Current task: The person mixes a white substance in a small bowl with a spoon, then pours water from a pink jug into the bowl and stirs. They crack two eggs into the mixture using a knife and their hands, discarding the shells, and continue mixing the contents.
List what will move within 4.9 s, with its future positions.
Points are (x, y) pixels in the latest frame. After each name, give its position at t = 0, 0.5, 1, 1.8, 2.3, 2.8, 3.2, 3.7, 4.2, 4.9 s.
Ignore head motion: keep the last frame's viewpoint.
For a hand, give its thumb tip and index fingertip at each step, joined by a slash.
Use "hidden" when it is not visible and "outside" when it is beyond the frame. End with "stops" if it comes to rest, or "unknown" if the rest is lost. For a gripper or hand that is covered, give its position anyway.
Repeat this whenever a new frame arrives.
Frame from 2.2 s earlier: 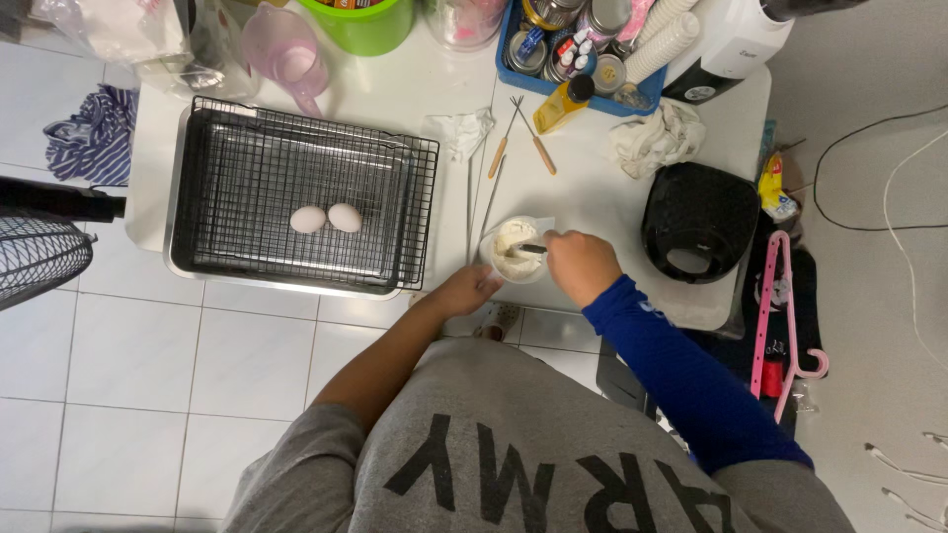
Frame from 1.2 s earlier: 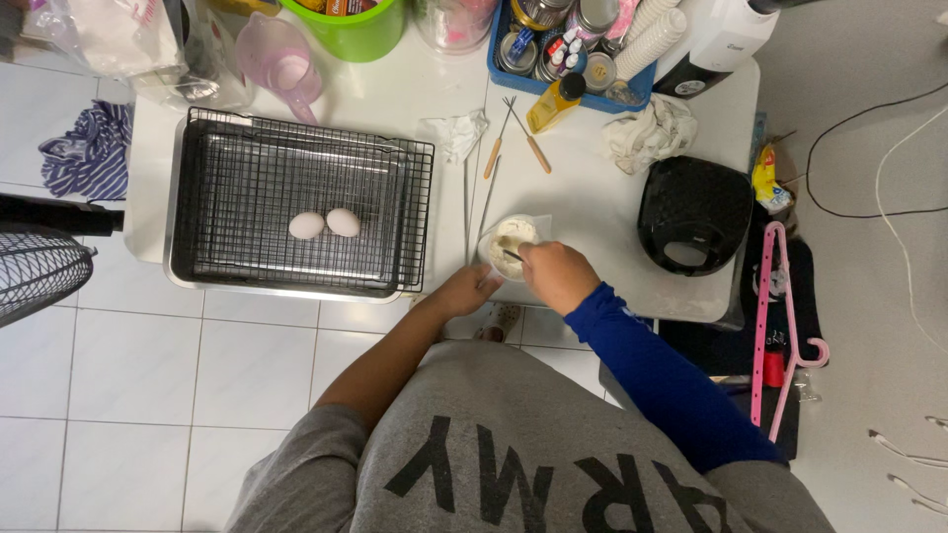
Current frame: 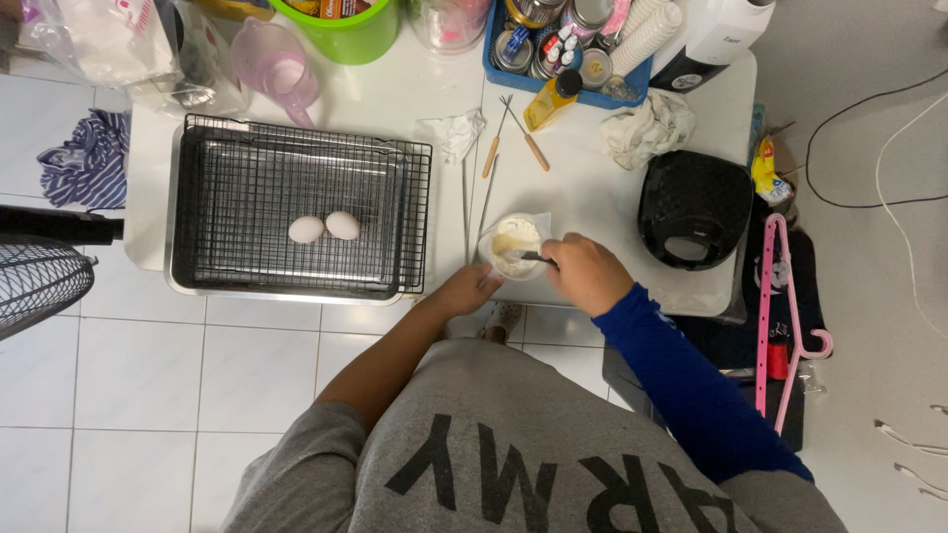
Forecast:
clear cup of white mixture: (517, 246) (515, 246) (496, 243) (496, 243) (496, 243) (496, 243) (496, 243) (496, 243) (497, 238) (500, 235)
pink plastic jug: (274, 64) (274, 64) (274, 64) (247, 54) (302, 75) (580, 187) (648, 187) (619, 189) (578, 211) (568, 229)
left hand: (502, 278)/(498, 279) (501, 279)/(498, 277) (360, 171)/(364, 172) (289, 88)/(298, 87) (344, 143)/(364, 156) (546, 251)/(542, 245) (629, 268)/(623, 240) (465, 276)/(447, 260) (470, 271)/(456, 264) (477, 268)/(465, 267)
right hand: (552, 267)/(549, 261) (557, 265)/(558, 263) (548, 267)/(543, 256) (543, 285)/(560, 251) (458, 240)/(448, 216) (558, 239)/(542, 238) (627, 221)/(617, 230) (661, 191)/(647, 204) (606, 182)/(622, 198) (572, 203)/(585, 204)

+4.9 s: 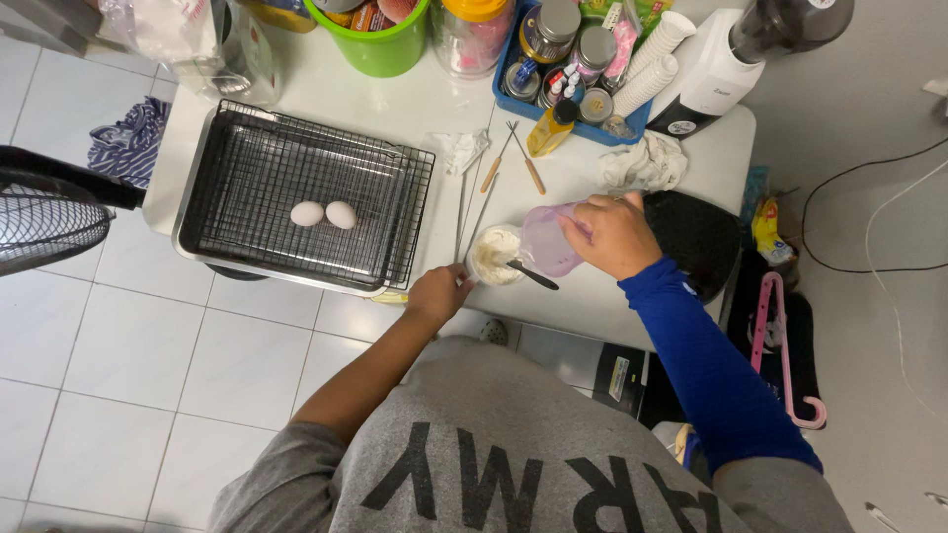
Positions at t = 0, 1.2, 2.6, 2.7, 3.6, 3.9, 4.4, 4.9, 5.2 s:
pink plastic jug: (551, 240) (591, 230) (593, 225) (587, 231) (550, 238) (548, 237) (547, 238) (577, 245) (574, 243)
right hand: (564, 224)/(577, 227) (620, 240)/(618, 262) (636, 231)/(631, 256) (634, 228)/(632, 252) (561, 218)/(574, 227) (556, 219)/(566, 222) (568, 216)/(586, 227) (611, 255)/(600, 260) (583, 271)/(580, 276)

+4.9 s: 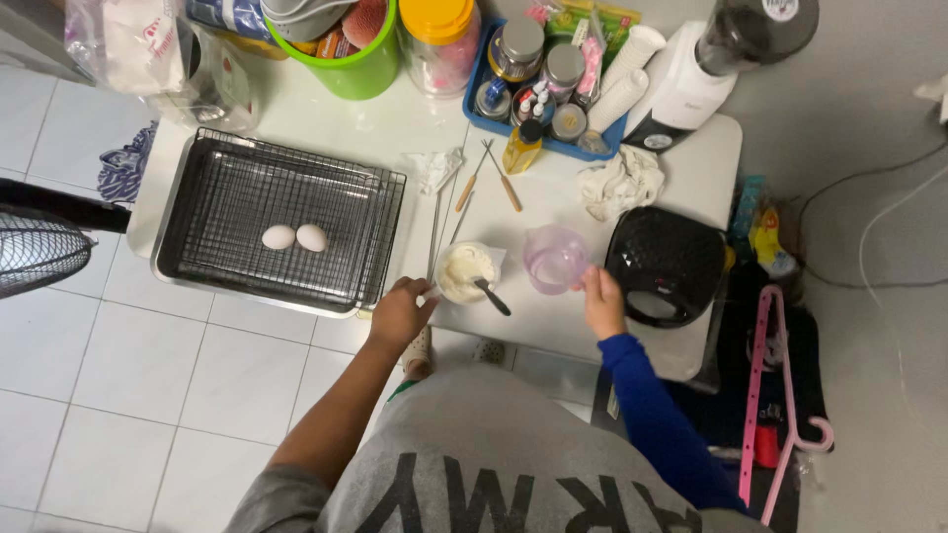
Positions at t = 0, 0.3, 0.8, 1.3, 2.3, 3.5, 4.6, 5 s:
black spatula spoon: (490, 295) (490, 295) (490, 295) (482, 283) (483, 279) stops
left hand: (436, 300)/(429, 290) (436, 298)/(428, 282) (330, 245)/(322, 227) (422, 296)/(420, 289) (433, 297)/(431, 293) stops
right hand: (590, 269)/(580, 274) (563, 285)/(561, 290) (511, 332)/(529, 285) (486, 294)/(489, 287) (477, 275)/(482, 276) (475, 271)/(477, 267) (475, 274)/(479, 270) (479, 277)/(483, 276)

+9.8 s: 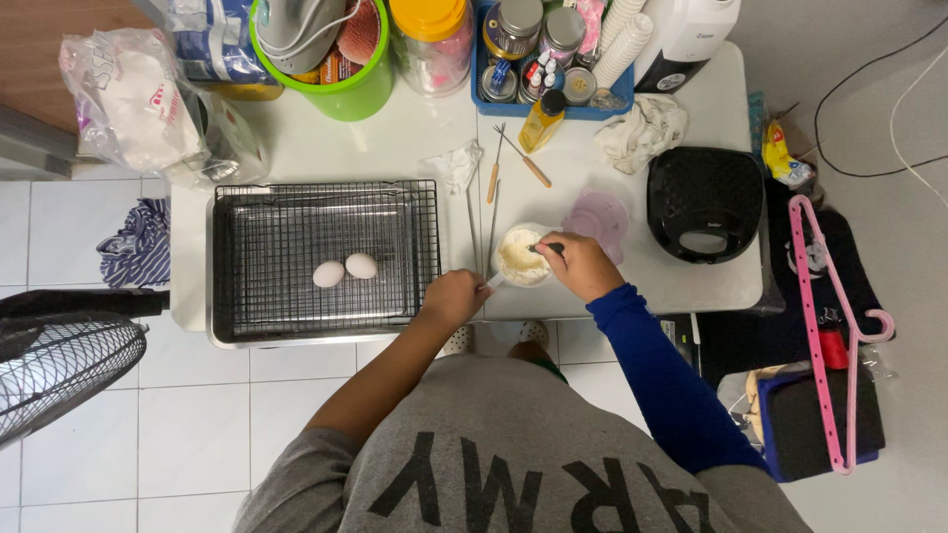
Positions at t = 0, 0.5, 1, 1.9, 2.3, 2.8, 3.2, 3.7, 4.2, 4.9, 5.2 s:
white egg: (361, 265) (367, 264) (373, 263) (413, 288) (425, 287) (416, 276) (470, 299) (478, 298) (458, 296) (496, 270) (502, 276)
metal tongs: (483, 234) (483, 234) (483, 234) (483, 234) (467, 265) (464, 258) (502, 282) (505, 291) (487, 290) (555, 293) (535, 291)
left hand: (491, 291)/(483, 292) (365, 267)/(372, 237) (375, 267)/(374, 255) (409, 278)/(420, 287) (418, 275)/(430, 284) (440, 283)/(445, 273) (490, 296)/(505, 291) (483, 278)/(496, 281) (462, 275)/(470, 279) (490, 249)/(507, 261) (489, 255)/(507, 268)
right hand: (539, 249)/(543, 246) (546, 316)/(567, 321) (537, 340)/(548, 346) (475, 321)/(480, 291) (457, 332)/(460, 327) (487, 267)/(495, 253) (525, 274)/(519, 251) (543, 323)/(549, 293) (612, 230)/(622, 230) (549, 326)/(567, 291) (531, 332)/(551, 298)

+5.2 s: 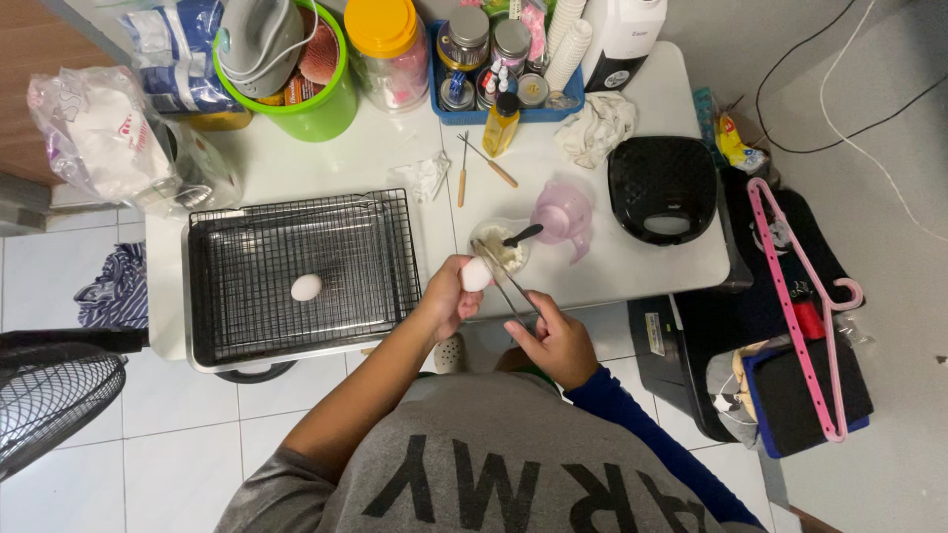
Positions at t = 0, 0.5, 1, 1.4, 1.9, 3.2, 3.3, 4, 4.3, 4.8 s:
metal tongs: (507, 281) (498, 282) (507, 278) (508, 278) (501, 273) (485, 272) (487, 273) (491, 274) (490, 273) (549, 262)
left hand: (465, 257)/(483, 268) (467, 257)/(489, 266) (464, 258)/(486, 267) (469, 249)/(485, 265) (472, 252)/(490, 266) (459, 253)/(479, 271) (462, 255)/(478, 271) (459, 254)/(484, 277) (463, 259)/(482, 275) (488, 276)/(483, 261)
right hand: (511, 326)/(527, 292) (506, 328)/(523, 295) (508, 321)/(528, 288) (507, 322)/(528, 289) (504, 317)/(525, 286) (495, 318)/(514, 285) (495, 320)/(514, 286) (496, 318)/(516, 286) (496, 318)/(517, 286) (540, 299)/(535, 292)

